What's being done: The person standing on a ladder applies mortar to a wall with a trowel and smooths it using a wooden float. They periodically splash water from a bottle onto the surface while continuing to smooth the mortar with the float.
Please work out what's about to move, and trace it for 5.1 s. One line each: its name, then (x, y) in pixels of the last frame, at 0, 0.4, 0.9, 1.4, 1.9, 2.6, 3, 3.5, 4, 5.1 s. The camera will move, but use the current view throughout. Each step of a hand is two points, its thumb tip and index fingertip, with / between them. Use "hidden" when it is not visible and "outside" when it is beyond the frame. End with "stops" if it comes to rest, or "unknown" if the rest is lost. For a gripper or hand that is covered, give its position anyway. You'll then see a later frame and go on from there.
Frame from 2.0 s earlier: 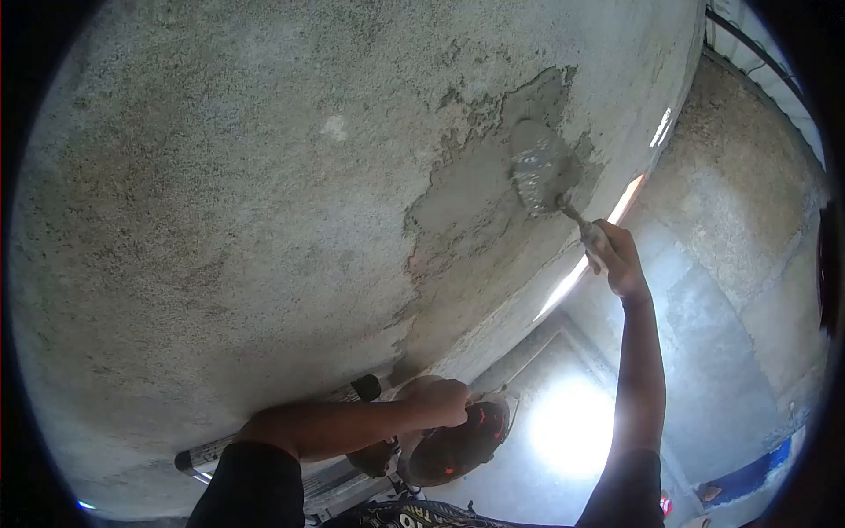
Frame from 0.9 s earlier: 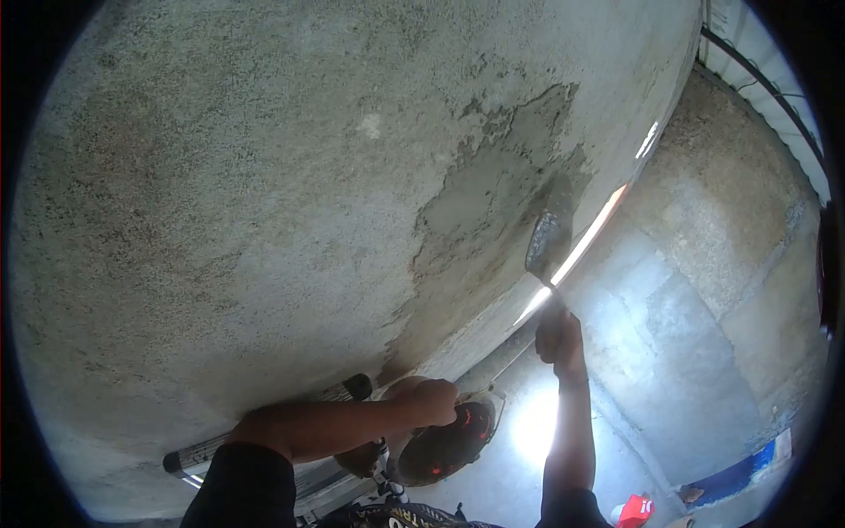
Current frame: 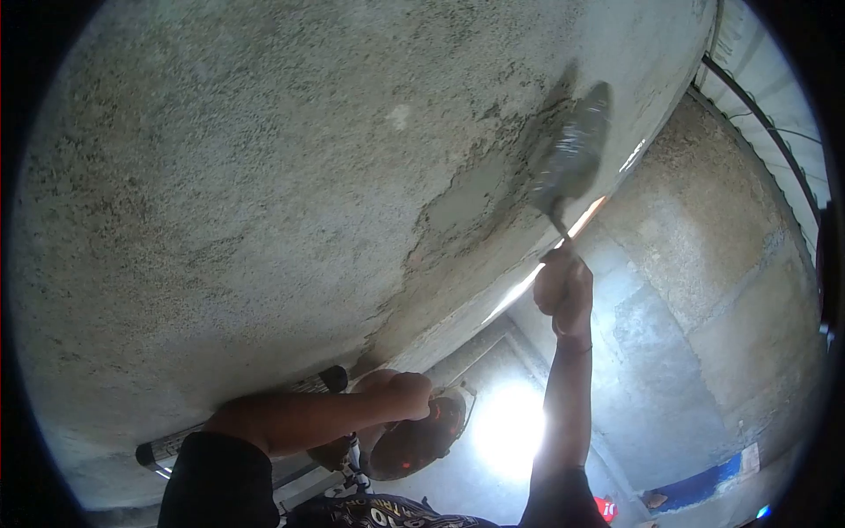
pointed metal trowel: (568, 169) (598, 161) (608, 180) (575, 320) (485, 462) (438, 431) (445, 432) (478, 444) (571, 311) (592, 171)
right hand: (586, 255)/(549, 257) (609, 232)/(578, 237) (613, 259)/(582, 265) (563, 359)/(543, 367) (472, 510)/(485, 503) (425, 472)/(427, 461) (433, 470)/(439, 459) (474, 489)/(489, 481) (558, 375)/(577, 361) (616, 229)/(604, 235)

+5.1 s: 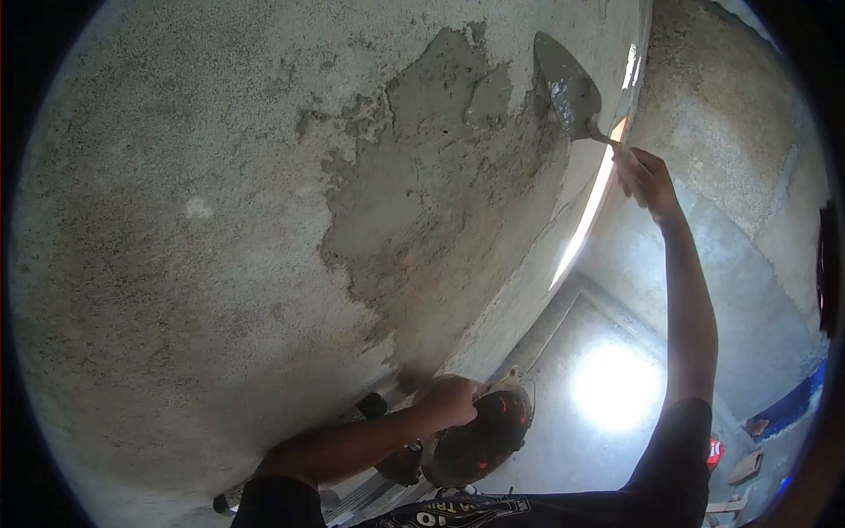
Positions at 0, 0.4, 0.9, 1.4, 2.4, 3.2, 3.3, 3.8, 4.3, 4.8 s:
pointed metal trowel: (573, 99) (527, 129) (545, 123) (527, 164) (542, 122) (564, 109) (538, 121) (537, 121) (478, 171) (630, 277)
left hand: (466, 407)/(481, 391) (466, 405)/(479, 387) (465, 408)/(477, 390) (467, 406)/(481, 390) (470, 411)/(471, 400) stops
right hand: (627, 157)/(617, 169) (586, 200)/(590, 182) (587, 207)/(591, 190) (578, 218)/(570, 209) (581, 191)/(569, 197) (610, 194)/(592, 197) (588, 190)/(574, 202) (579, 185)/(563, 191) (541, 253)/(535, 245) (610, 349)/(607, 346)

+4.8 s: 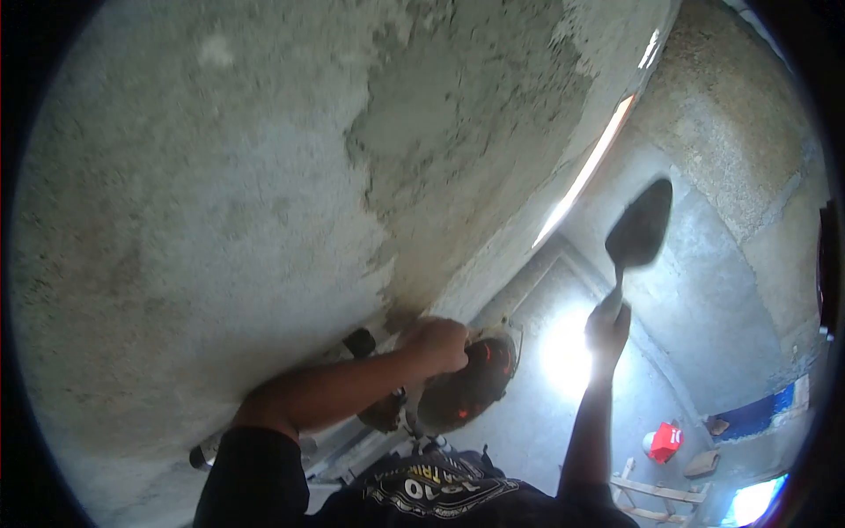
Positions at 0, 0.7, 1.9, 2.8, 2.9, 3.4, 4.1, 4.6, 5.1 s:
pointed metal trowel: (635, 238) (480, 383) (482, 379) (582, 260) (594, 224) (600, 83) (556, 78) (610, 91) (567, 71)
left hand: (456, 354)/(456, 346) (454, 351)/(454, 339) (459, 353)/(455, 344) (459, 359)/(456, 347) (458, 359)/(457, 349) (459, 359)/(473, 339) (463, 348)/(479, 331) stops
right hand: (610, 305)/(605, 303) (496, 446)/(506, 432) (502, 428)/(512, 411) (598, 320)/(617, 304) (606, 290)/(628, 272) (634, 163)/(638, 146) (616, 112)/(605, 126) (646, 152)/(625, 172) (606, 140)/(607, 133)

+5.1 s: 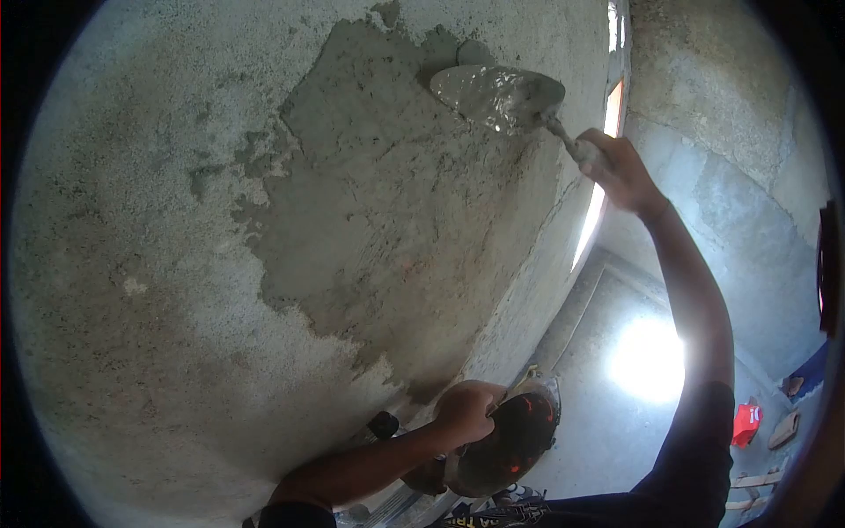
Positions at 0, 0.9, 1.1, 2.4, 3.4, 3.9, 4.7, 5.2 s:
pointed metal trowel: (514, 102) (538, 93) (574, 92) (618, 349) (521, 458) (494, 469) (521, 433) (556, 451)
left hand: (483, 415)/(502, 393) (485, 418)/(500, 397) (484, 418)/(498, 399) (480, 423)/(490, 402) (476, 412)/(481, 402) stops
right hand: (578, 166)/(581, 152) (590, 147)/(585, 168) (622, 150)/(610, 168) (615, 408)/(614, 410) (533, 514)/(547, 499) (511, 511)/(517, 492) (525, 500)/(532, 478) (542, 508)/(557, 492)

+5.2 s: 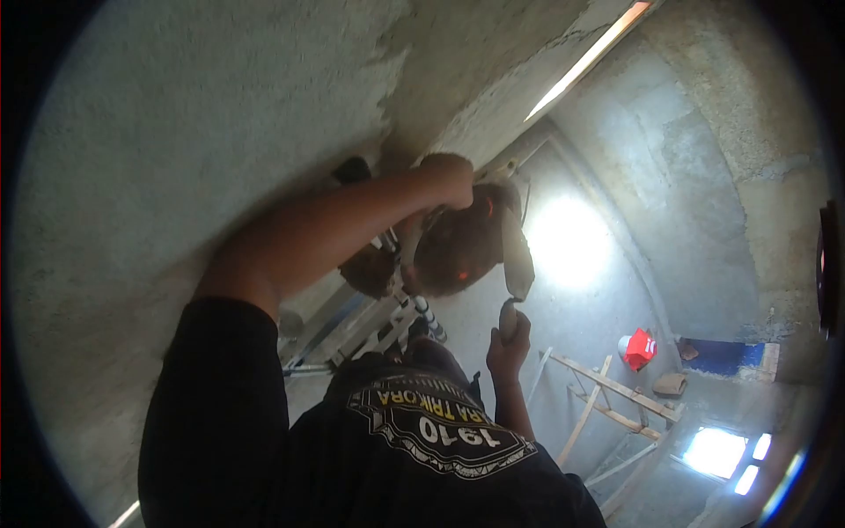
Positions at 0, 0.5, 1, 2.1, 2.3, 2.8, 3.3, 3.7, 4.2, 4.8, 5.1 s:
pointed metal trowel: (518, 264) (563, 206) (648, 83) outside outside outside outside (597, 25) (561, 251) (470, 248) (482, 252)
mortar bucket: (461, 239) (466, 236) (469, 236) (474, 235) (475, 236) (478, 236) (471, 237) (470, 240) (465, 236) stops
left hand: (455, 197)/(453, 188) (453, 201)/(451, 188) (457, 199)/(459, 188) (464, 200)/(482, 182) (458, 204)/(478, 187) (462, 204)/(482, 183) (459, 204)/(478, 184) (456, 203)/(475, 185) (458, 198)/(458, 190) stops
right hand: (497, 329)/(515, 312) (551, 274)/(567, 264) (647, 152)/(663, 142) (630, 17)/(592, 17) (623, 51)/(590, 54) (611, 26)/(580, 27) (629, 35)/(597, 40) (617, 80)/(587, 89) (557, 309)/(551, 312) (472, 310)/(485, 299) (473, 298)/(484, 286)

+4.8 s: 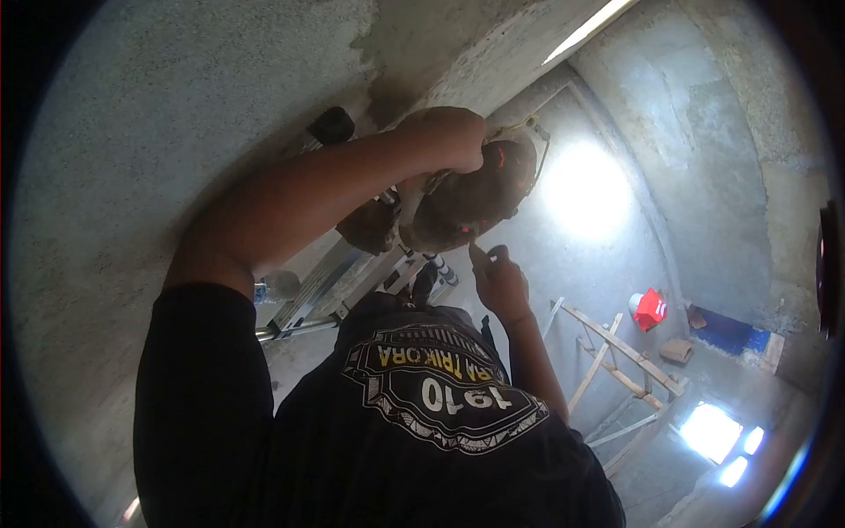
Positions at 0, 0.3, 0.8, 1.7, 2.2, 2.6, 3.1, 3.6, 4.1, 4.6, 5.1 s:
pointed metal trowel: (478, 201) (492, 205) (487, 196) (529, 212) (657, 117) hidden hidden hidden hidden hidden hidden
mortar bucket: (469, 194) (469, 196) (471, 188) (470, 193) (493, 184) (506, 176) (478, 186) stops
left hand: (461, 154)/(462, 142) (462, 156)/(465, 141) (460, 150)/(456, 141) (461, 153)/(463, 137) (461, 153)/(463, 136) (462, 154)/(480, 135) (464, 155)/(482, 137) (470, 152)/(472, 141) (464, 152)/(489, 133) (461, 152)/(482, 136) (471, 153)/(494, 135)
right hand: (479, 269)/(493, 257) (480, 256)/(493, 242) (480, 246)/(489, 237) (517, 280)/(535, 273) (645, 185)/(671, 173) (730, 60)/(744, 51) unknown

